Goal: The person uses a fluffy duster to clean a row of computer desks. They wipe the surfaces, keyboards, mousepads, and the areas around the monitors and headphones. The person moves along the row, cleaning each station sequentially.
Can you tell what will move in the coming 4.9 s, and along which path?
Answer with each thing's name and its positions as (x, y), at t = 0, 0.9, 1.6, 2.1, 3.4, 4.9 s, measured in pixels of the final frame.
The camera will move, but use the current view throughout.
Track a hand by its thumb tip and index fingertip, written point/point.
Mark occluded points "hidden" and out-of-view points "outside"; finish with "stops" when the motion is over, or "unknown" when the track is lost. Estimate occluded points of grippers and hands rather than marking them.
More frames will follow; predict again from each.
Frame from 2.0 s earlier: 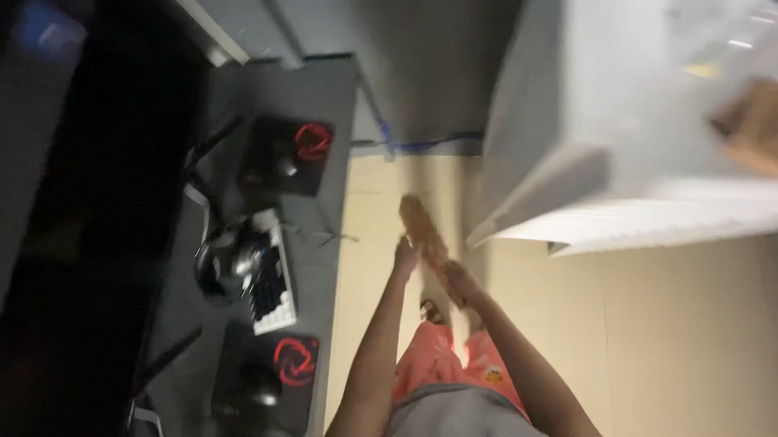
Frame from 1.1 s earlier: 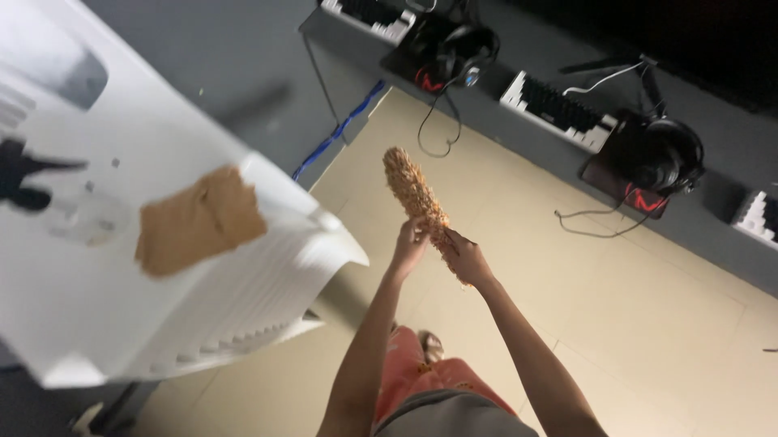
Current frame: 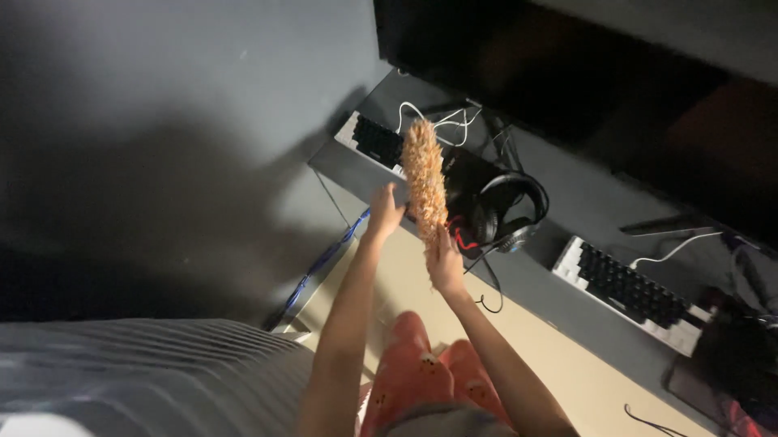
orange fluffy duster: (427, 185) (415, 152) (394, 182) (443, 108) (392, 182) (462, 128)
black and white keyboard: (379, 146) (391, 148) (382, 124) (394, 133) (379, 146) (385, 157)
left hand: (402, 205)/(394, 185) (371, 157)/(379, 114) (364, 143)/(370, 93) (377, 152)/(385, 103) (367, 168)/(373, 120) (427, 173)/(427, 168)
right hand: (432, 244)/(441, 223) (414, 211)/(421, 197) (410, 231)/(414, 214) (423, 162)/(426, 154) (412, 222)/(408, 220) (441, 167)/(442, 157)

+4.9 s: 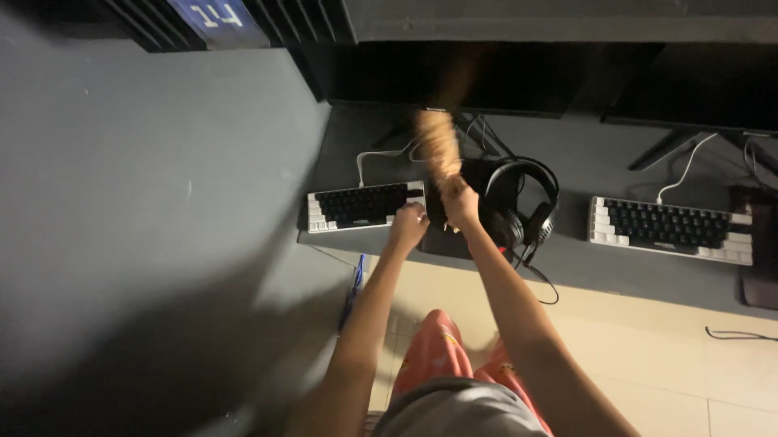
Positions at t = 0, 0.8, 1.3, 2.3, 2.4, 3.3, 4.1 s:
orange fluffy duster: (441, 152) (518, 184) (596, 203) (506, 208) (524, 204) (550, 220) (553, 234)
black headset: (521, 203) (547, 205) (527, 219) (374, 187) stops
black computer mouse: (461, 215) (461, 215) (461, 215) (461, 215) (461, 215) (455, 241) (450, 236)
left hand: (426, 214)/(425, 209) (530, 234)/(516, 214) (524, 239)/(503, 212) (392, 255)/(386, 251) (440, 257)/(436, 249) (480, 259)/(445, 238) (469, 245)/(438, 245)
right hand: (439, 200)/(434, 190) (543, 278)/(548, 244) (629, 284)/(623, 265) (538, 275)/(534, 258) (551, 281)/(550, 260) (597, 287)/(591, 268) (589, 300)/(587, 279)

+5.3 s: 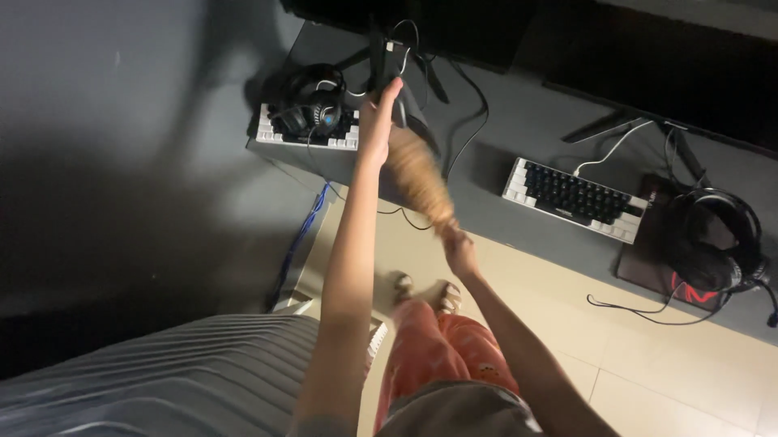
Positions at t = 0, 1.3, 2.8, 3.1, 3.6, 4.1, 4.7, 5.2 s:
orange fluffy duster: (421, 180) (409, 117) (463, 108) (473, 117) (518, 145) (509, 147) (493, 180) (635, 254)
black mousepad with red logo: (395, 115) (393, 129) (419, 151) (418, 148) (421, 147) stops
black computer mouse: (391, 100) (363, 131) (395, 158) (401, 163) stops
left hand: (395, 88)/(393, 105) (368, 116)/(368, 107) (410, 167)/(379, 156) (415, 168)/(387, 152) (461, 203)/(453, 184) (405, 164)/(404, 165) (424, 205)/(416, 190) (511, 214)/(506, 189)
right hand: (449, 236)/(448, 235) (428, 189)/(431, 171) (469, 163)/(472, 146) (465, 179)/(471, 165) (496, 218)/(505, 199) (483, 208)/(492, 189) (471, 247)/(480, 229) (576, 312)/(597, 299)

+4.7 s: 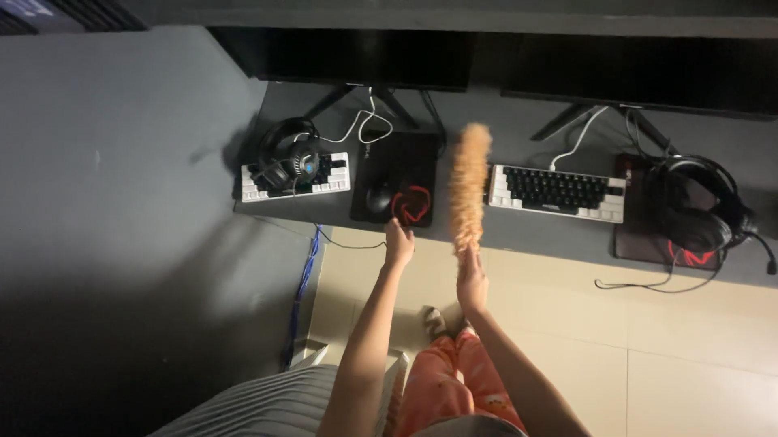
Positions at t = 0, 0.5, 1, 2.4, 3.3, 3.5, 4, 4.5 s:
orange fluffy duster: (469, 192) (620, 233) (631, 225) (498, 220) (602, 125) (538, 129) (620, 163) (590, 203)
black and white keyboard: (557, 194) (557, 194) (557, 186) (569, 178) (563, 173) (562, 173) (540, 184) (524, 190)
left hand: (410, 229)/(399, 216) (494, 219)/(484, 197) (535, 221)/(533, 173) (533, 218)/(518, 164) (528, 212)/(513, 161) (529, 211)/(516, 161) (511, 215)/(502, 167) (504, 214)/(503, 168)
right hand: (464, 260)/(469, 241) (580, 301)/(596, 284) (617, 303)/(631, 284) (525, 271)/(521, 252) (554, 190)/(566, 185) (568, 201)/(566, 196) (592, 235)/(604, 216) (588, 287)/(595, 263)

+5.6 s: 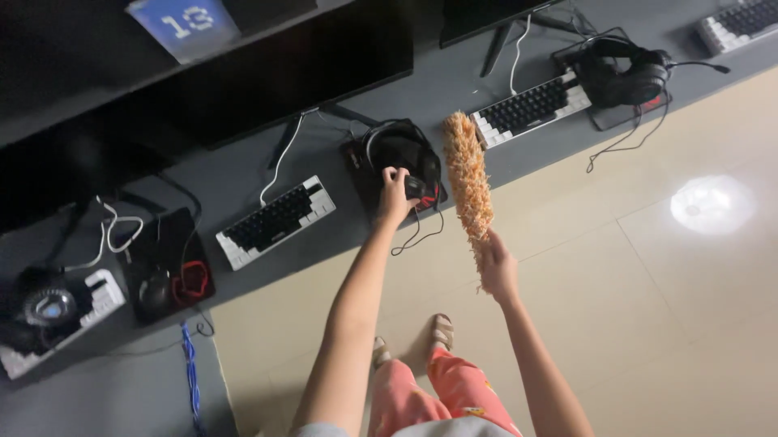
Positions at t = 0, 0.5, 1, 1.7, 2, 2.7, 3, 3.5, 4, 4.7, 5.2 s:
orange fluffy duster: (469, 185) (439, 173) (385, 186) (438, 182) (467, 174) (410, 165) (450, 166) (402, 188) (458, 191) (403, 202) (350, 168)
black headset: (402, 160) (320, 185) (252, 207) stops
black mousepad with red logo: (391, 180) (391, 180) (391, 180) (391, 180) (391, 180) (391, 180) (391, 180) (391, 180) (392, 173) (367, 168) (331, 196)
black computer mouse: hidden (383, 172) (390, 170) (399, 169) (393, 161) (335, 186) (356, 198) (358, 203) (382, 191) (327, 159) (302, 171)
left hand: (418, 200)/(407, 171) (338, 230)/(315, 208) (277, 236)/(243, 218) (403, 182)/(385, 159) (416, 181)/(402, 154) (346, 199)/(326, 190) (364, 214)/(339, 196) (371, 218)/(355, 208) (395, 211)/(362, 201) (335, 159)/(327, 163) (322, 188)/(311, 173)
right hand: (484, 245)/(485, 230) (460, 239)/(462, 223) (409, 252)/(409, 233) (457, 246)/(455, 230) (480, 242)/(481, 224) (435, 232)/(427, 211) (451, 228)/(452, 211) (452, 251)/(445, 231) (476, 256)/(477, 237) (437, 255)/(432, 239) (392, 218)/(382, 201)

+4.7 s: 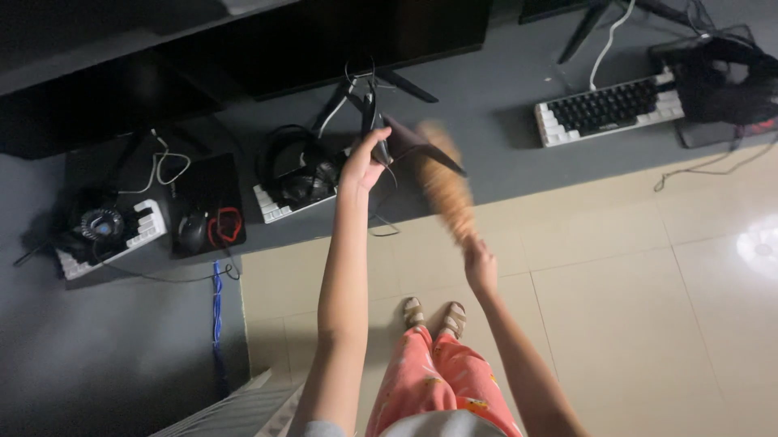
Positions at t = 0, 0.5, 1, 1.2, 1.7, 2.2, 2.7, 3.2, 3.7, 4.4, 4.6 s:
orange fluffy duster: (446, 188) (398, 143) (429, 112) (433, 108) (480, 91) (472, 153) (469, 160) (509, 148) (454, 116) (576, 86) (655, 139)
black mousepad with red logo: (416, 146) (373, 168) (411, 171) (423, 148) (410, 187) (415, 174) (421, 170) stops
black computer mouse: (377, 131) (350, 139) (385, 134) (388, 128) (406, 167) (393, 174) (399, 178) (409, 176) (419, 172) (430, 179) (430, 179)
left hand: (385, 132)/(376, 134) (366, 159)/(358, 142) (396, 152)/(386, 131) (400, 146)/(391, 123) (417, 181)/(395, 166) (401, 191)/(383, 176) (413, 191)/(408, 193) (420, 190)/(392, 171) (452, 177)/(426, 146) (546, 143)/(536, 124) (565, 150)/(547, 125)
right hand: (470, 250)/(469, 232) (432, 202)/(424, 183) (441, 158)/(443, 145) (451, 157)/(447, 137) (491, 134)/(486, 135) (481, 217)/(482, 205) (482, 228)/(483, 211) (500, 221)/(504, 196) (493, 170)/(492, 146) (600, 167)/(600, 142) (648, 218)/(647, 201)

